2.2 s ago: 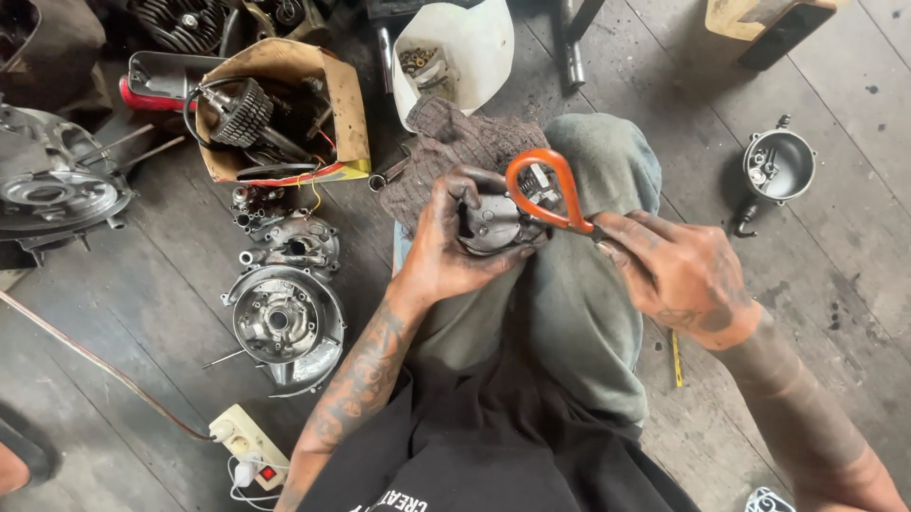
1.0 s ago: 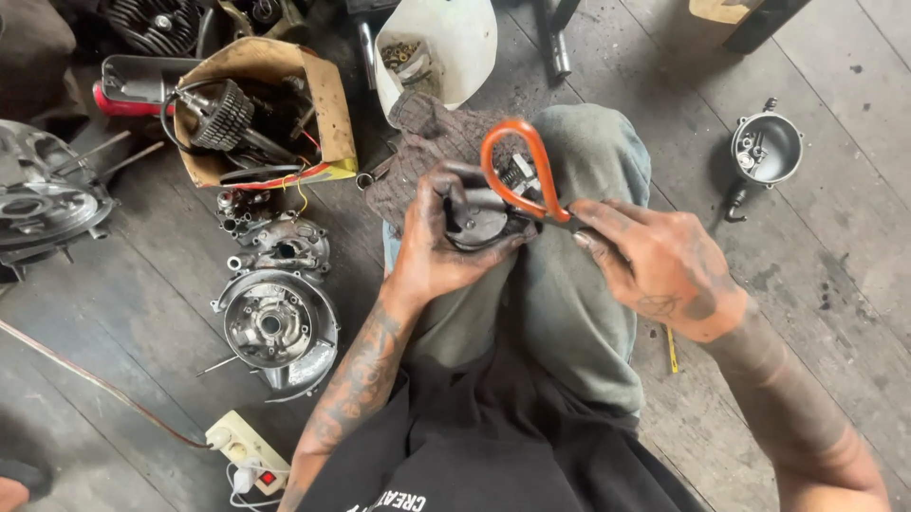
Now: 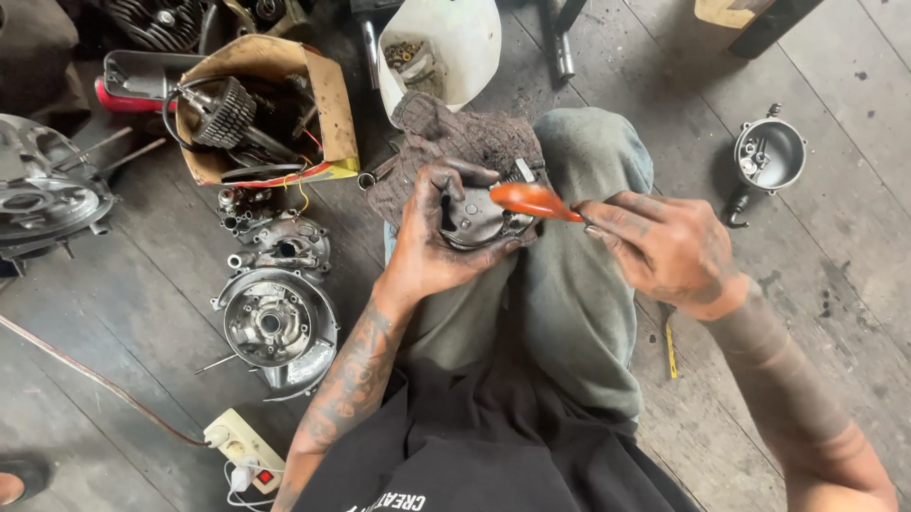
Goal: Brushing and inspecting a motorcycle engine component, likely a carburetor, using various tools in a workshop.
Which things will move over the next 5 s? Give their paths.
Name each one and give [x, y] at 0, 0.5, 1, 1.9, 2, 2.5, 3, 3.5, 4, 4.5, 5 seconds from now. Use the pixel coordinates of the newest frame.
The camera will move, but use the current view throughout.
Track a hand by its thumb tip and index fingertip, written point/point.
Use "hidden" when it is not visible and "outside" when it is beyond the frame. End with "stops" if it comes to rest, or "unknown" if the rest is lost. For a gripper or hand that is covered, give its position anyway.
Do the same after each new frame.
round metal engine part with spring: [484, 210] [476, 207] [480, 199] [490, 196] [487, 197] [493, 195] [491, 211] [484, 198] [469, 191] [472, 218] [531, 259]
orange-handled scissors: [588, 222] [568, 222] [580, 221] [580, 229] [594, 222] [588, 225] [600, 235] [584, 215] [591, 212] [560, 151] [662, 203]
left hand: [516, 238]/[456, 201] [509, 237]/[454, 182] [510, 238]/[447, 189] [514, 245]/[452, 191] [514, 243]/[452, 192] [518, 244]/[460, 194] [511, 258]/[486, 184] [494, 245]/[474, 161] [488, 241]/[460, 146] [485, 273]/[469, 188] [547, 309]/[520, 202]
right hand: [604, 216]/[575, 206] [582, 230]/[568, 208] [602, 222]/[570, 208] [596, 232]/[573, 221] [608, 230]/[584, 215] [611, 234]/[581, 216] [608, 240]/[602, 219] [590, 234]/[583, 221] [589, 224]/[587, 206] [539, 166]/[531, 144] [599, 194]/[645, 179]

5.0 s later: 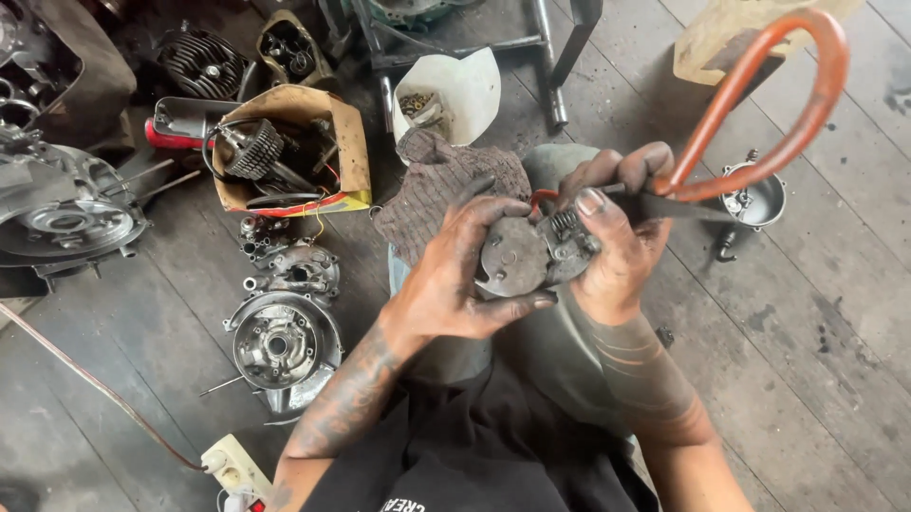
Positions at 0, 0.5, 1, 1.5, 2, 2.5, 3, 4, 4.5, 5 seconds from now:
round metal engine part with spring: [532, 253] [537, 266] [542, 270] [550, 265] [542, 263] [474, 216] [491, 224] stops
orange-handled scissors: [643, 203] [651, 229] [667, 252] [677, 231] [680, 212] [634, 195] [591, 206] [577, 196] [575, 199] [582, 208]
left hand: [547, 300]/[522, 202] [568, 301]/[519, 215] [576, 306]/[520, 222] [563, 315]/[543, 213] [557, 328]/[530, 211] [499, 246]/[464, 189] [507, 251]/[486, 194] stops
right hand: [590, 194]/[630, 186] [592, 212]/[643, 213] [611, 232]/[663, 234] [622, 219]/[658, 213] [613, 218]/[665, 190] [623, 204]/[633, 183] [585, 201]/[583, 190] [574, 191]/[573, 190] [568, 198]/[576, 207] [580, 206]/[577, 205]

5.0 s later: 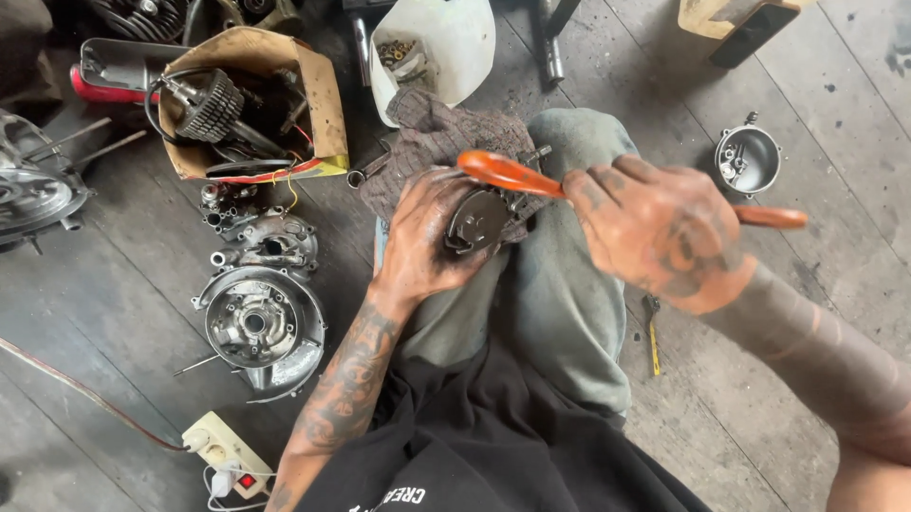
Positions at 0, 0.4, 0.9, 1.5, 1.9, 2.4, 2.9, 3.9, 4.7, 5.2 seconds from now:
orange-handled scissors: [587, 195] [573, 198] [590, 211] [588, 199] [613, 191] [595, 192] [591, 192] [590, 192] [587, 192] [603, 178]
right hand: [585, 192]/[580, 190] [551, 212]/[560, 210] [573, 201]/[575, 201] [576, 181]/[579, 188] [601, 181]/[608, 186] [579, 180]/[586, 186] [572, 178]/[579, 180] [565, 177]/[584, 186] [570, 177]/[582, 181] [575, 185]/[584, 181]

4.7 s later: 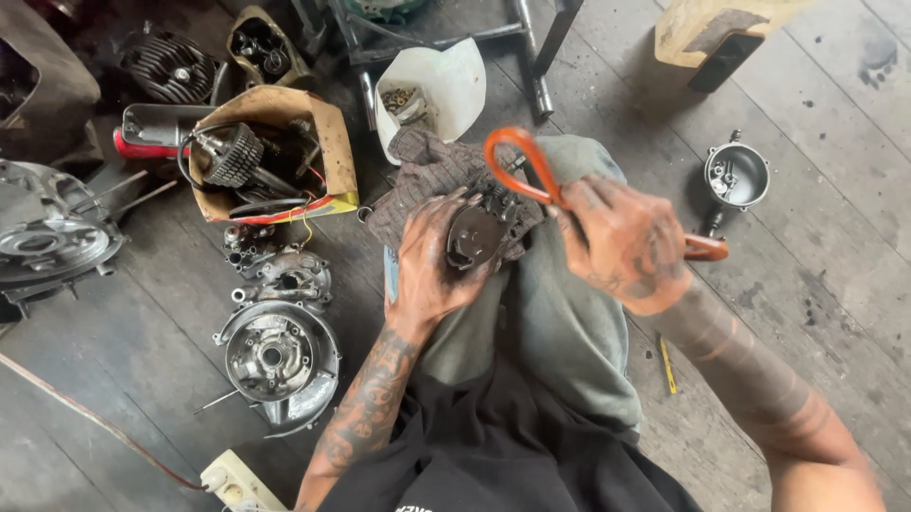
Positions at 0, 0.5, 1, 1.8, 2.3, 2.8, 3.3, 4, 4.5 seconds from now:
round metal engine part with spring: [484, 226] [486, 220] [482, 221] [490, 226] [487, 229] [488, 228] [493, 226] [481, 234] [563, 284]
orange-handled scissors: [575, 209] [588, 195] [579, 207] [575, 199] [578, 211] [575, 225] [576, 219] [627, 193] [681, 230]
left hand: [503, 245]/[466, 195] [505, 247]/[468, 196] [503, 250]/[467, 198] [503, 250]/[473, 198] [503, 246]/[475, 198] [502, 248]/[471, 199] [511, 247]/[481, 196] [507, 265]/[464, 211] [590, 329]/[524, 262]
right hand: [558, 196]/[569, 199] [564, 204]/[571, 199] [560, 198]/[567, 208] [558, 207]/[564, 201] [564, 202]/[572, 206] [554, 227]/[567, 224] [560, 212]/[567, 212] [610, 185]/[619, 186] [678, 237]/[661, 199]

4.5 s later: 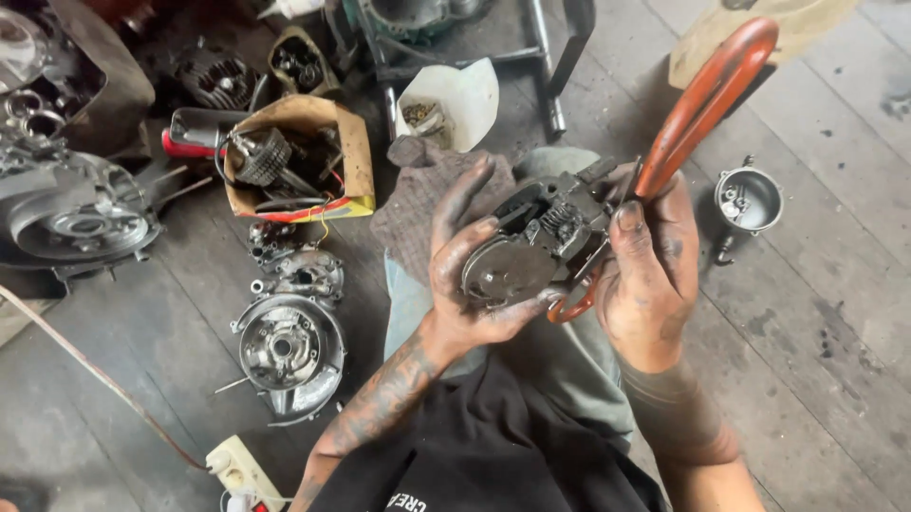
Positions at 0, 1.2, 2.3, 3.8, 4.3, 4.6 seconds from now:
round metal engine part with spring: [530, 247] [506, 132] [426, 133] [424, 135] [431, 134] [426, 127]
orange-handled scissors: [631, 202] [726, 148] [487, 113] [488, 134] stops
left hand: [554, 293]/[494, 223] [483, 145]/[483, 41] [384, 115]/[427, 78] [400, 139]/[421, 93] [416, 149]/[425, 93] [411, 135]/[426, 85]
right hand: [625, 205]/[616, 177] [715, 163]/[726, 116] [480, 123]/[481, 95] [478, 142]/[476, 116] [475, 151]/[464, 139] [482, 140]/[478, 138]

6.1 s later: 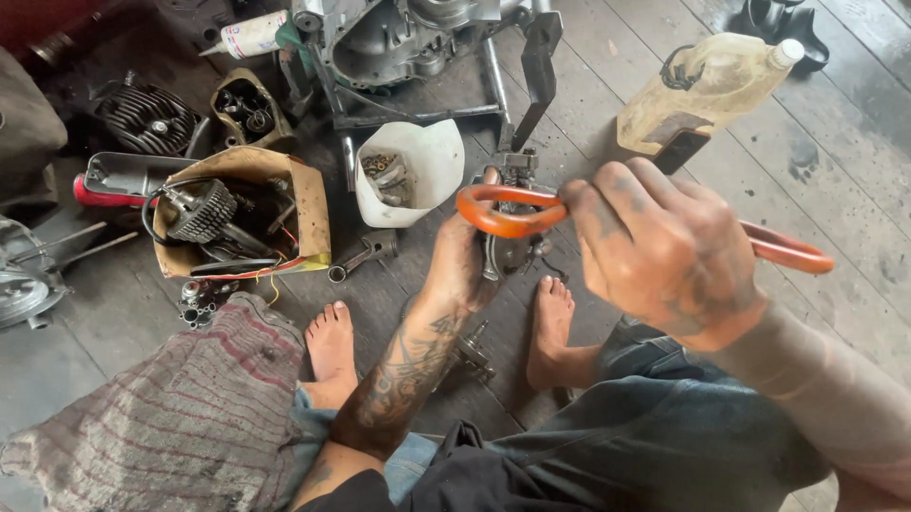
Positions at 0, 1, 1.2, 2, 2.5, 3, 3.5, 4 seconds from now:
round metal engine part with spring: [510, 228] [502, 229] [501, 222] [503, 230] [501, 243] [500, 230] [506, 201] [507, 212]
orange-handled scissors: [591, 213] [626, 204] [635, 192] [606, 216] [618, 204] [625, 198] [602, 218] [596, 226]
left hand: [486, 197]/[511, 182] [484, 180]/[516, 180] [479, 173]/[520, 180] [496, 206]/[505, 191] [506, 220]/[490, 190] [489, 197]/[510, 184] [494, 199]/[509, 205] [521, 199]/[527, 194]
right hand: [586, 180]/[581, 173] [618, 214]/[621, 200] [625, 201]/[626, 187] [602, 192]/[597, 187] [622, 219]/[619, 198] [614, 211]/[615, 191] [593, 187]/[594, 186] [583, 200]/[594, 203]

